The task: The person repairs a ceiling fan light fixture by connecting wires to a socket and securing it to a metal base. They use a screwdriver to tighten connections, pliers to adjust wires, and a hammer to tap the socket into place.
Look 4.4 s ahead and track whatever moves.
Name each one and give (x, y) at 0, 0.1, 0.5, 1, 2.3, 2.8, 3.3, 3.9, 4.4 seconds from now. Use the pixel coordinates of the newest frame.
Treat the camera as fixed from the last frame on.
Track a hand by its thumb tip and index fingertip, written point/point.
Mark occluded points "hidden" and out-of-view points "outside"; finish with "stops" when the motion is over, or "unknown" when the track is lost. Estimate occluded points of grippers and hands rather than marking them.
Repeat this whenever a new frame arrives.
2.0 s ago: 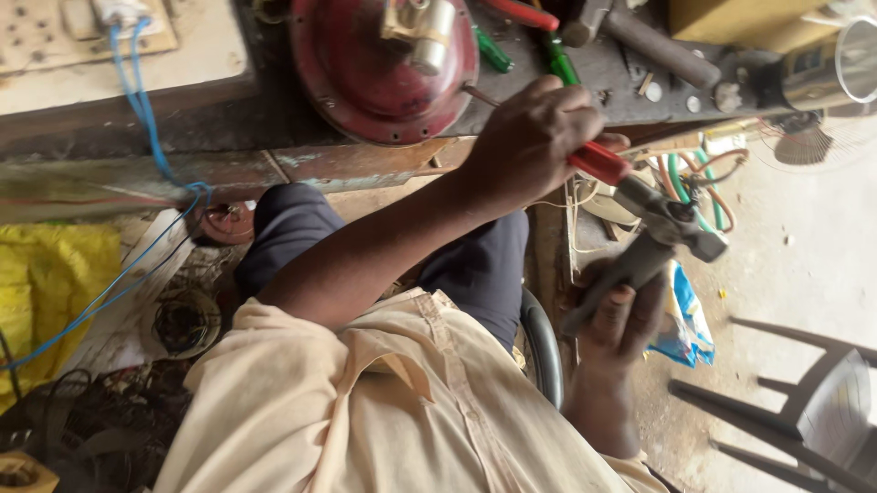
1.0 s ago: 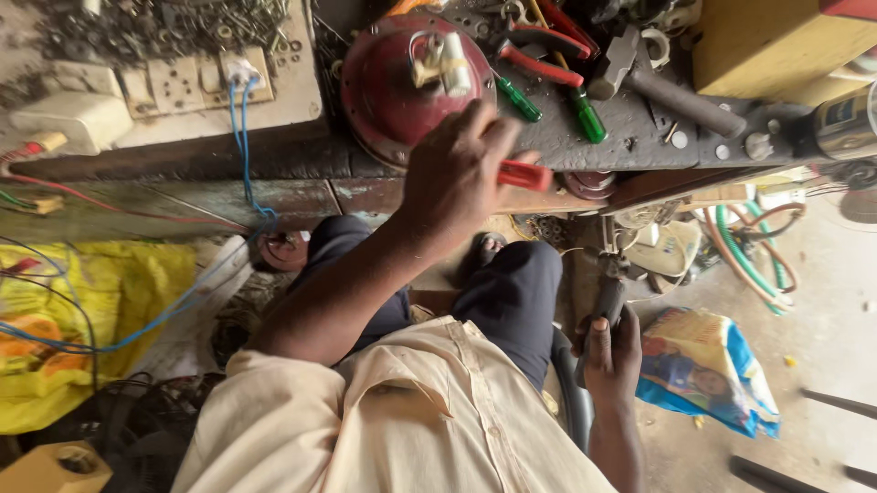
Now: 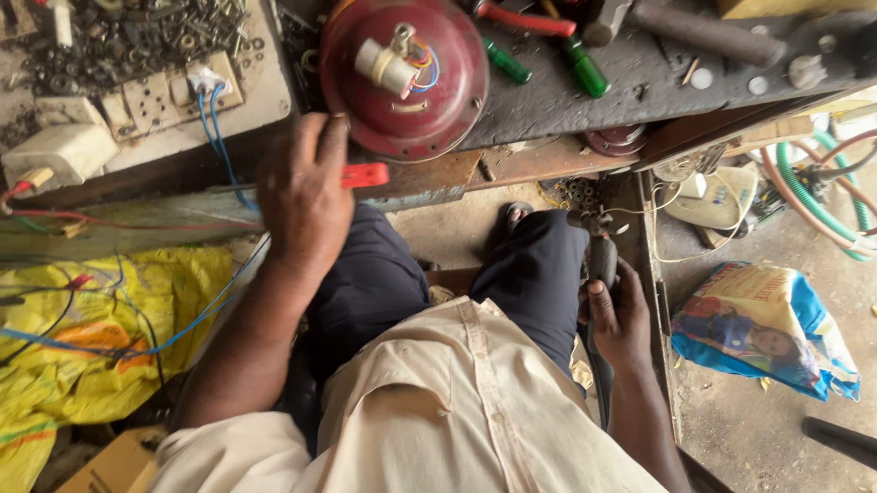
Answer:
red round fan motor housing: (404, 75) (406, 73) (410, 78) (393, 110) stops
red-handled screwdriver: (343, 177) (358, 178) (370, 183) (555, 234) (562, 199) (570, 195) (574, 190) (573, 196) (563, 194)
small dark-handled hammer: (602, 257) (601, 256) (600, 252) (592, 263) (596, 251) (595, 253) (595, 251) (592, 254) (704, 294)
left hand: (334, 156)/(339, 112) (358, 155)/(356, 118) (374, 156)/(370, 115) (576, 230)/(563, 224) (598, 201)/(571, 180) (583, 199)/(572, 174) (583, 204)/(573, 172) (580, 196)/(574, 174) (577, 196)/(563, 177)
right hand: (594, 284)/(603, 258) (595, 281)/(606, 255) (596, 276)/(605, 249) (591, 276)/(600, 249) (592, 275)/(599, 251) (589, 277)/(596, 251) (588, 277)/(595, 254) (587, 279)/(596, 251) (680, 325)/(694, 269)

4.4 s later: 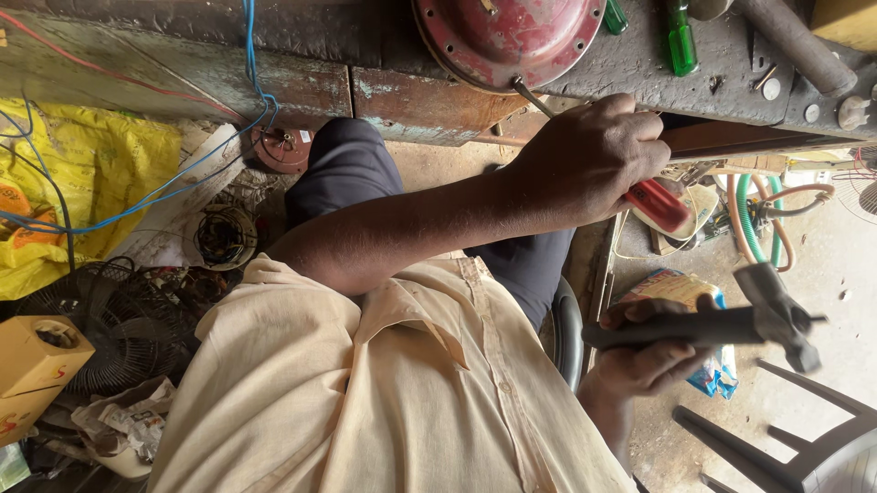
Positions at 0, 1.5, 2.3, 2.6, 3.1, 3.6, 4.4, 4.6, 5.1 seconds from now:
red round fan motor housing: (510, 19) (510, 19) (510, 19) (510, 19) (510, 19) (532, 15) (536, 31) stops
red-handled screwdriver: (629, 186) (613, 189) (627, 188) (625, 170) (576, 220) (467, 114) (585, 241) (615, 259) (630, 232)
small dark-handled hammer: (719, 326) (685, 331) (674, 318) (635, 274) (618, 276) (587, 268) (575, 282) (576, 295) (565, 283)
left hand: (640, 193)/(640, 168) (635, 209)/(621, 181) (638, 206)/(638, 182) (634, 211)/(629, 178) (592, 237)/(579, 214) (470, 80)/(482, 74) (619, 249)/(593, 219) (652, 280)/(618, 249) (657, 244)/(649, 215)
right hand: (688, 348)/(714, 299) (653, 358)/(699, 305) (645, 350)/(683, 302) (608, 297)/(633, 278) (604, 296)/(619, 274) (573, 293)/(603, 268) (559, 295)/(588, 271) (557, 293)/(582, 279) (548, 296)/(583, 265)

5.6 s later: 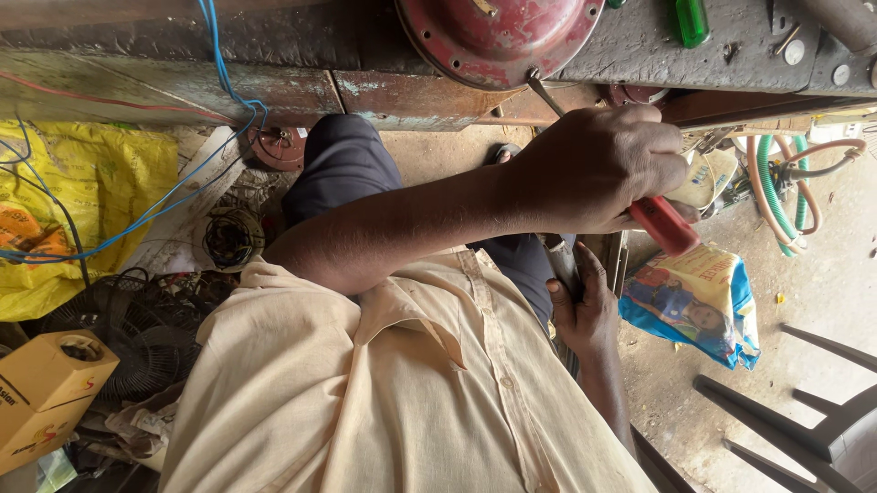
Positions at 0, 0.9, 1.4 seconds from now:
red-handled screwdriver: (640, 203) (633, 189) (647, 185)
small dark-handled hammer: (565, 263) (696, 311) (738, 442)
left hand: (657, 215)/(668, 181) (636, 203)/(648, 177) (654, 200)/(669, 165)
right hand: (549, 279)/(585, 244) (680, 350)/(685, 308) (679, 342)/(687, 329)

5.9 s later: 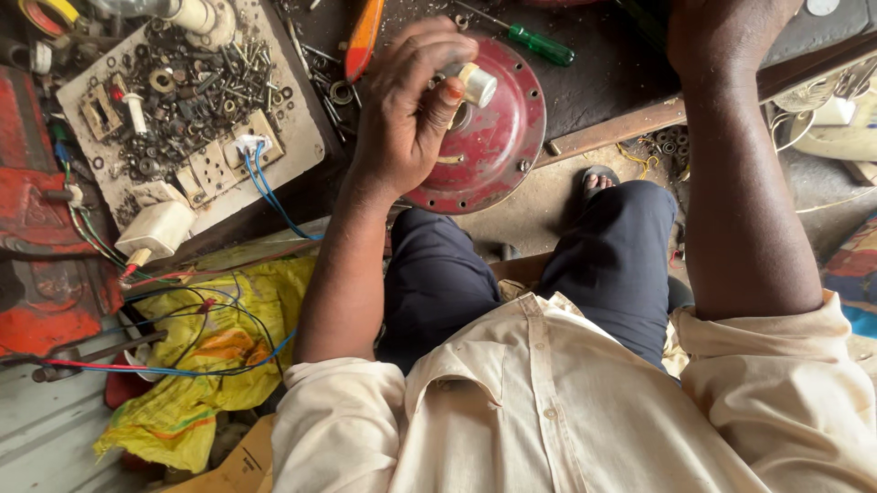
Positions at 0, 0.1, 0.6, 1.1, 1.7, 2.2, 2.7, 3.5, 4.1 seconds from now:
red round fan motor housing: (469, 126) (468, 126) (456, 133) (445, 123) (435, 125) (444, 134) stops
small dark-handled hammer: hidden hidden hidden hidden outside (579, 214) (582, 219) (598, 218) (573, 221)
left hand: (466, 85)/(473, 48) (462, 82)/(469, 52) (456, 89)/(461, 51) (480, 104)/(456, 46) (489, 110)/(472, 67) (496, 119)/(477, 71) (495, 133)/(471, 74) (506, 120)/(477, 86) (508, 124)/(472, 99)

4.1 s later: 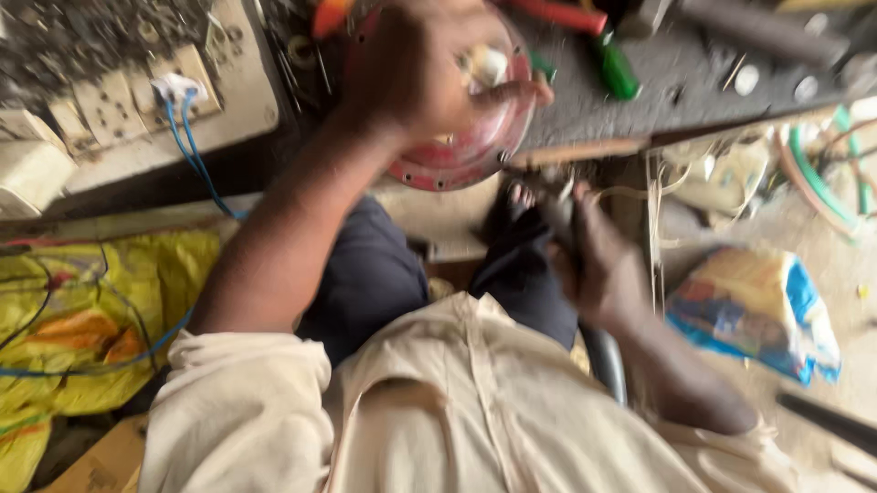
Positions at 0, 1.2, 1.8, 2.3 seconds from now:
red round fan motor housing: (449, 104) (456, 88) (454, 92) (451, 109)
small dark-handled hammer: (559, 219) (548, 255) (549, 259) (554, 252)
left hand: (532, 105)/(491, 70) (490, 119)/outside (482, 90)/(423, 29) (459, 130)/(431, 40)
right hand: (554, 251)/(585, 194) (547, 285)/(566, 242) (548, 288)/(567, 246) (536, 283)/(584, 237)

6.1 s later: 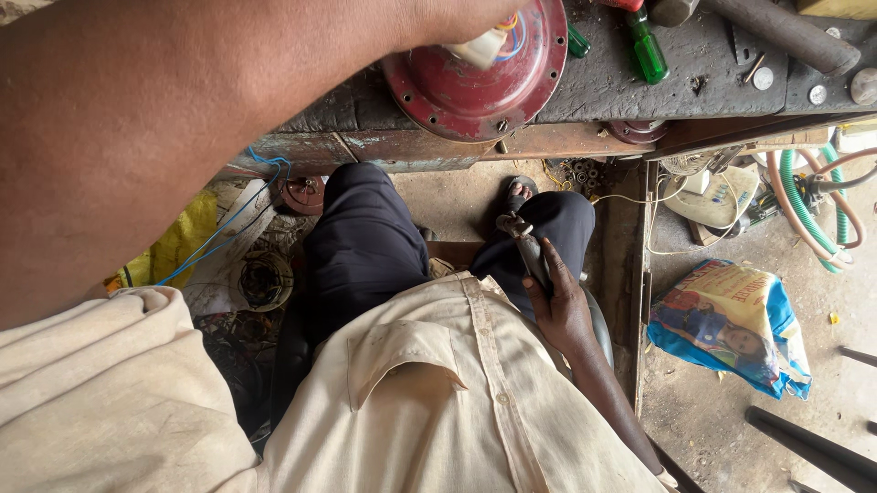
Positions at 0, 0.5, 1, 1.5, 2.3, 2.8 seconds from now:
small dark-handled hammer: (529, 252) (526, 254) (526, 254) (617, 185) (550, 132) (560, 134)
right hand: (525, 280)/(547, 240) (522, 282)/(546, 242) (521, 281)/(546, 240) (596, 213)/(613, 178) (552, 159)/(563, 124) (557, 164)/(578, 127)

